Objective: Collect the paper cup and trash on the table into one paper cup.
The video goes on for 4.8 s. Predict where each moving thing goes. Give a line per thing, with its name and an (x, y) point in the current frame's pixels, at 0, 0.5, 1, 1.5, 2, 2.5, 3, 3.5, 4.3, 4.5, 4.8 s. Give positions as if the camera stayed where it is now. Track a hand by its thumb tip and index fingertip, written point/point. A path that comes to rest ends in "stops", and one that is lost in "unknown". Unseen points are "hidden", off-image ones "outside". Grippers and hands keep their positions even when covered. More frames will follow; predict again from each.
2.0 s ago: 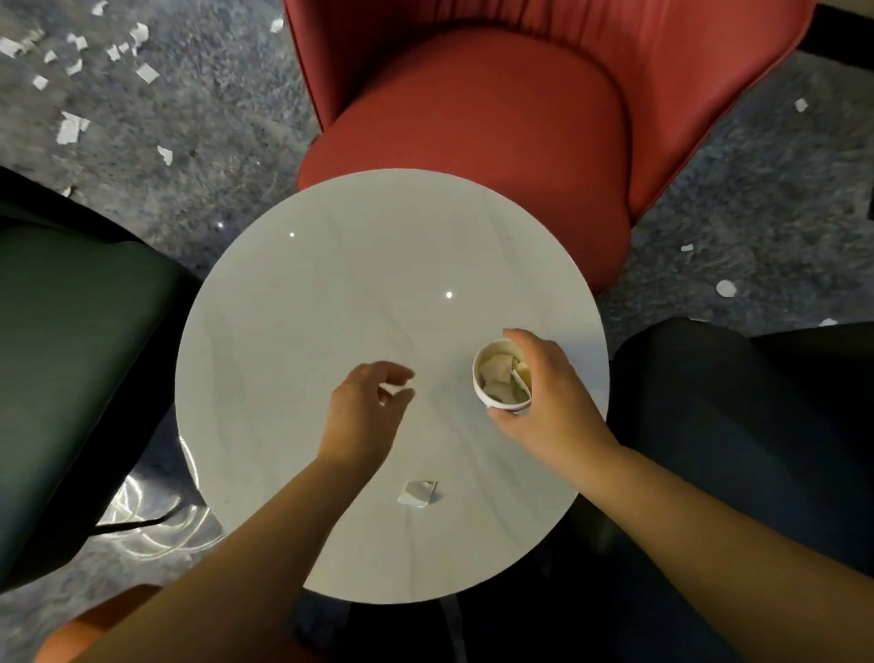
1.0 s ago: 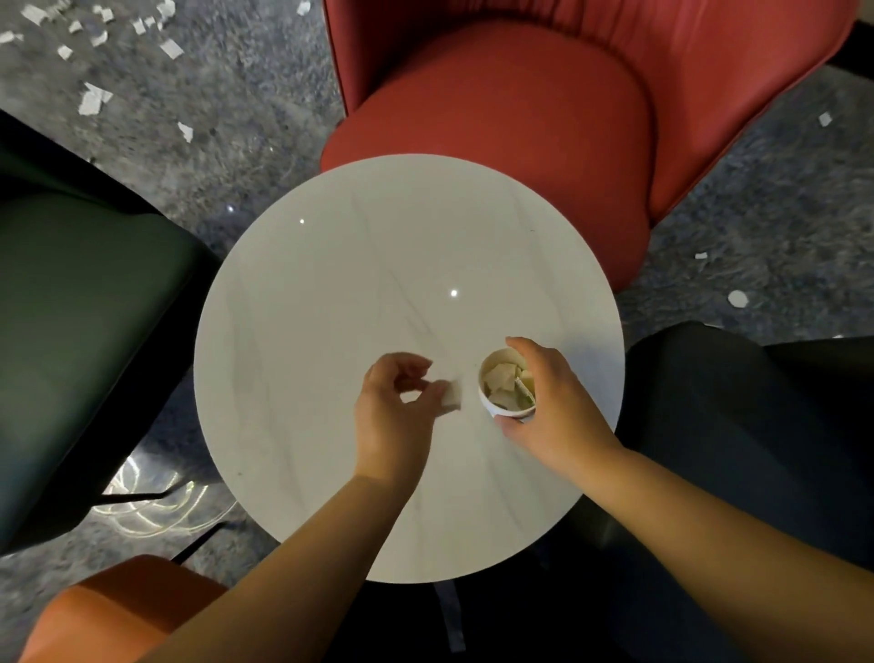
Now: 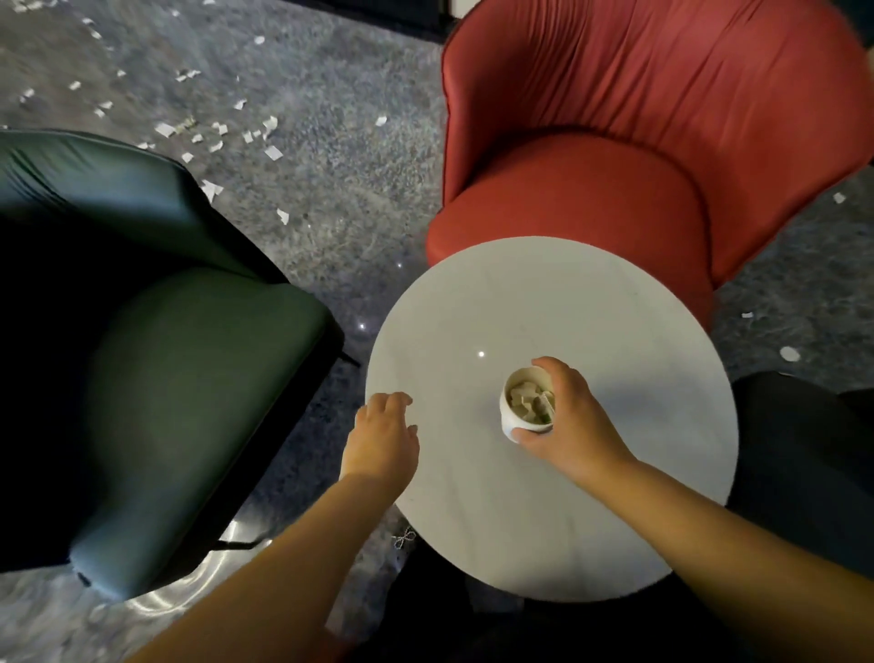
stack of paper cups holding scraps: (527, 402) (450, 406) (381, 363) (236, 227) (233, 130) (272, 5) outside outside outside outside outside
left hand: (410, 420)/(406, 394) (330, 418)/(326, 391) (286, 386)/(285, 360) (174, 257)/(184, 227) (165, 164)/(171, 141) (228, 58)/(221, 46) (213, 39)/(205, 38) outside outside outside outside
right hand: (509, 432)/(529, 362) (428, 439)/(456, 365) (356, 393)/(388, 319) (219, 253)/(244, 189) (220, 154)/(238, 98) (267, 27)/outside outside outside outside outside outside

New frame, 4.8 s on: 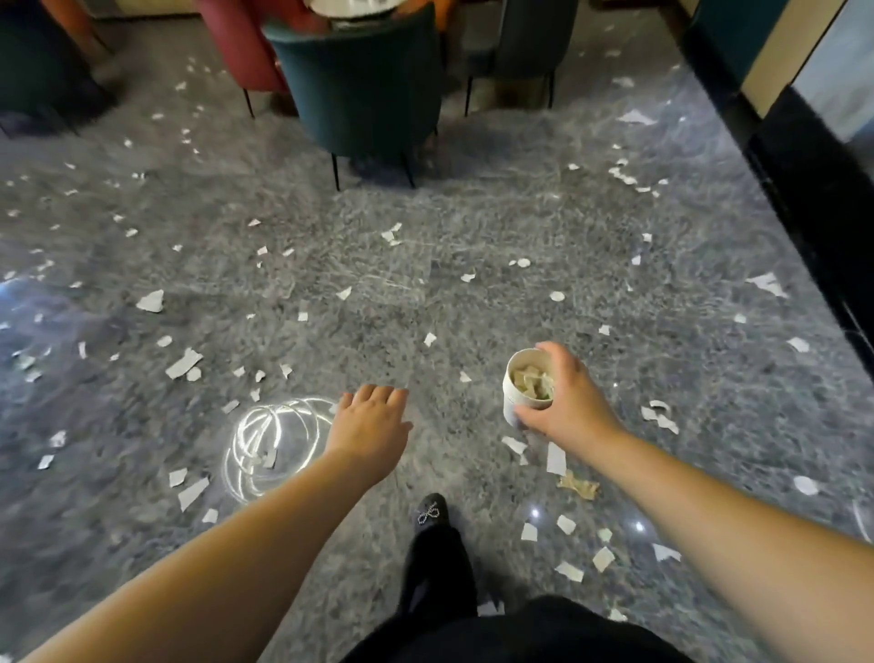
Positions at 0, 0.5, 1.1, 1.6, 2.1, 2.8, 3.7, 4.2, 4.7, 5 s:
stack of paper cups holding scraps: (529, 383) (479, 237) (515, 102) (496, 49) (501, 12) outside outside outside outside outside
left hand: (410, 416)/(404, 387) (408, 264)/(407, 247) (453, 123)/(450, 117) (453, 68)/(450, 65) (463, 27)/(465, 25) outside outside outside outside outside
right hand: (513, 407)/(536, 345) (465, 253)/(490, 209) (505, 115)/(520, 83) (487, 59)/(501, 34) (492, 20)/outside outside outside outside outside outside

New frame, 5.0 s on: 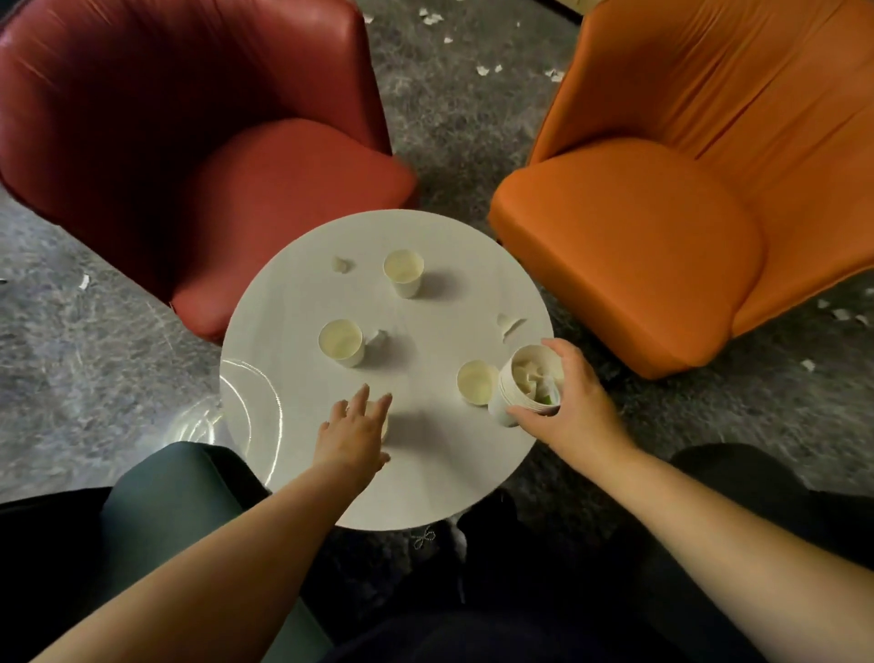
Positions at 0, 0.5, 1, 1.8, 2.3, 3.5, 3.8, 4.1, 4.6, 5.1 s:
stack of paper cups holding scraps: (529, 383) (492, 354) (491, 369) (473, 376) (472, 356) (427, 305) (423, 306) (418, 301) stops
empty white paper cup: (381, 427) (381, 405) (334, 333) (328, 303) (401, 249) hidden hidden hidden hidden hidden
empty white paper cup: (343, 342) (343, 342) (343, 342) (345, 306) hidden hidden hidden hidden hidden hidden
small folded white paper scrap: (377, 338) (377, 338) (377, 338) (377, 338) (377, 338) (372, 337) (373, 327) (389, 262) hidden hidden
small crumpled paper ball: (341, 264) (341, 264) (341, 264) (341, 264) (341, 264) (341, 264) (341, 264) (341, 264) (341, 264) (350, 304)
left hand: (384, 451)/(384, 391) (391, 423)/(373, 373) (345, 354)/(310, 305) (336, 320)/(321, 270) (407, 267)/(393, 218) (379, 346)/(376, 327) (374, 325)/(375, 321) (391, 265)/(388, 253) (341, 269)/(338, 252) (345, 301)/(353, 298)
right hand: (506, 410)/(538, 340) (482, 382)/(486, 319) (487, 401)/(484, 344) (452, 403)/(482, 354) (452, 378)/(482, 334) (418, 328)/(427, 274) (409, 328)/(426, 275) (401, 324)/(422, 277) stops

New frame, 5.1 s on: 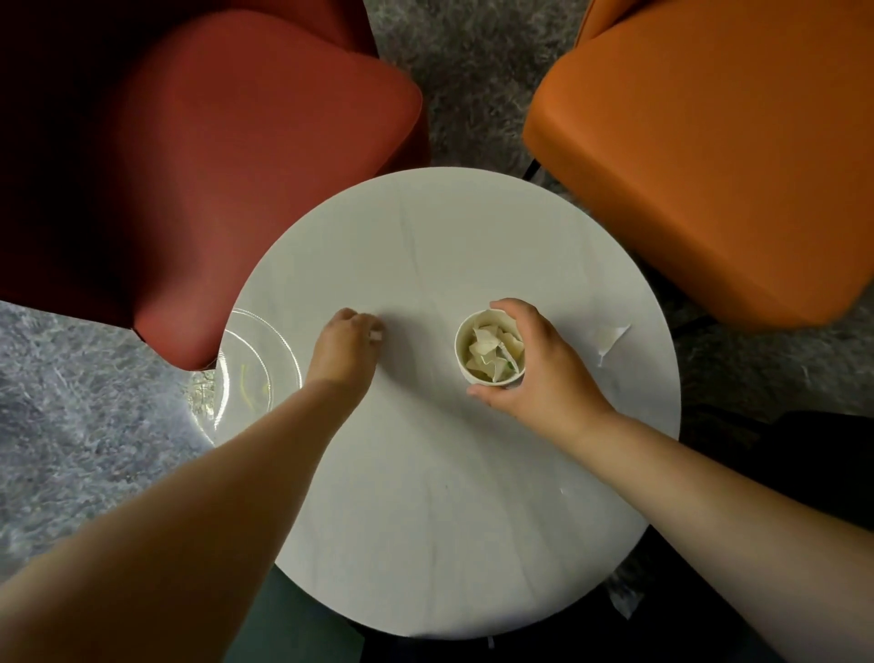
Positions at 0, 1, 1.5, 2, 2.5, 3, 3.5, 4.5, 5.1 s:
stack of paper cups holding scraps: (490, 349) (503, 364) (502, 364) (502, 365) (503, 361) (505, 361) (517, 368) (726, 264) outside
triangular torn paper piece: (610, 339) (610, 339) (605, 335) (541, 335) (508, 357) (509, 356) (523, 367) (735, 257) outside
left hand: (368, 336)/(376, 325) (510, 377)/(491, 314) (509, 408)/(484, 322) (513, 404)/(482, 319) (506, 405)/(470, 319) (484, 407)/(502, 348) (446, 396)/(438, 325) (547, 377)/(504, 327) (656, 232)/(607, 177)
right hand: (467, 391)/(489, 307) (593, 368)/(601, 319) (589, 342)/(610, 319) (551, 331)/(560, 315) (533, 391)/(533, 310) (474, 397)/(503, 310) (487, 408)/(520, 324) (691, 325)/(720, 214) (839, 199)/outside

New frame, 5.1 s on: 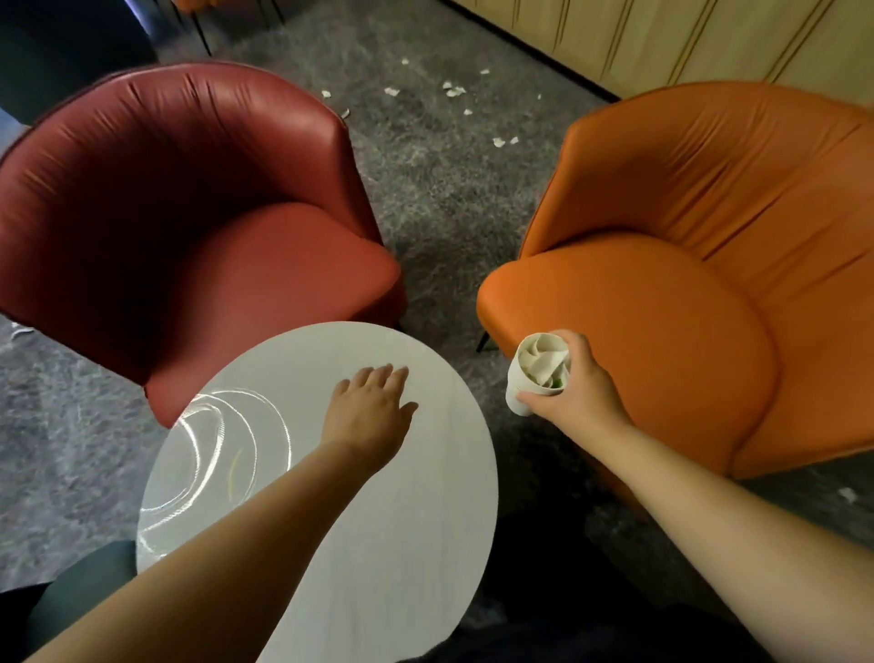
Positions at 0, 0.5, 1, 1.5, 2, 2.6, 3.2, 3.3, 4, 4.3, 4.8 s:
stack of paper cups holding scraps: (539, 369) (620, 232) (602, 156) (495, 64) (441, 20) outside outside outside outside outside outside
triangular torn paper piece: (546, 365) (626, 228) (607, 153) (499, 61) (446, 16) outside outside outside outside outside outside
left hand: (415, 393)/(404, 357) (510, 269)/(491, 243) (511, 181)/(495, 159) (432, 83)/(430, 68) (389, 52)/(386, 37) (376, 8)/(369, 0) outside outside outside outside outside
right hand: (517, 397)/(544, 337) (605, 264)/(618, 203) (587, 190)/(601, 129) (478, 87)/(498, 43) (428, 43)/outside outside outside outside outside outside outside

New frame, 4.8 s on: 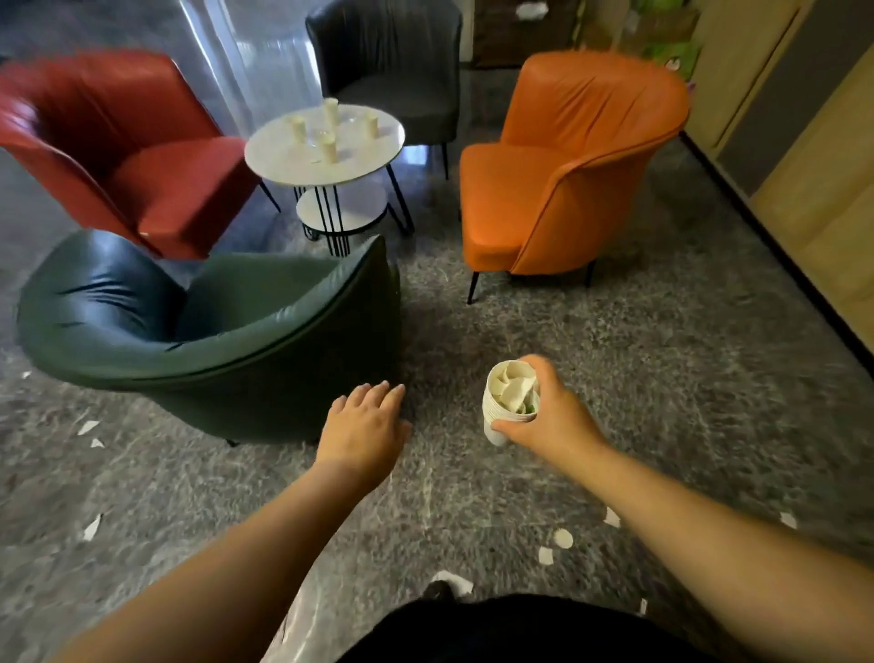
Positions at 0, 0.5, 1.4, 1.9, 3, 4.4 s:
stack of paper cups holding scraps: (511, 398) (505, 264) (475, 133) (438, 93) (375, 79) (375, 80)
triangular torn paper piece: (518, 392) (510, 260) (478, 129) (441, 90) (376, 76) (376, 78)
empty white paper cup: (328, 146) (328, 146) (328, 146) (328, 146) (328, 146) (365, 117)
left hand: (409, 416)/(401, 376) (433, 275)/(428, 252) (419, 155)/(413, 145) (385, 120)/(377, 115) (336, 140)/(321, 128) (370, 120)/(357, 111)
right hand: (490, 424)/(511, 367) (489, 284)/(508, 241) (465, 145)/(475, 119) (430, 105)/(437, 83) (374, 91)/(370, 71) (375, 87)/(371, 74)

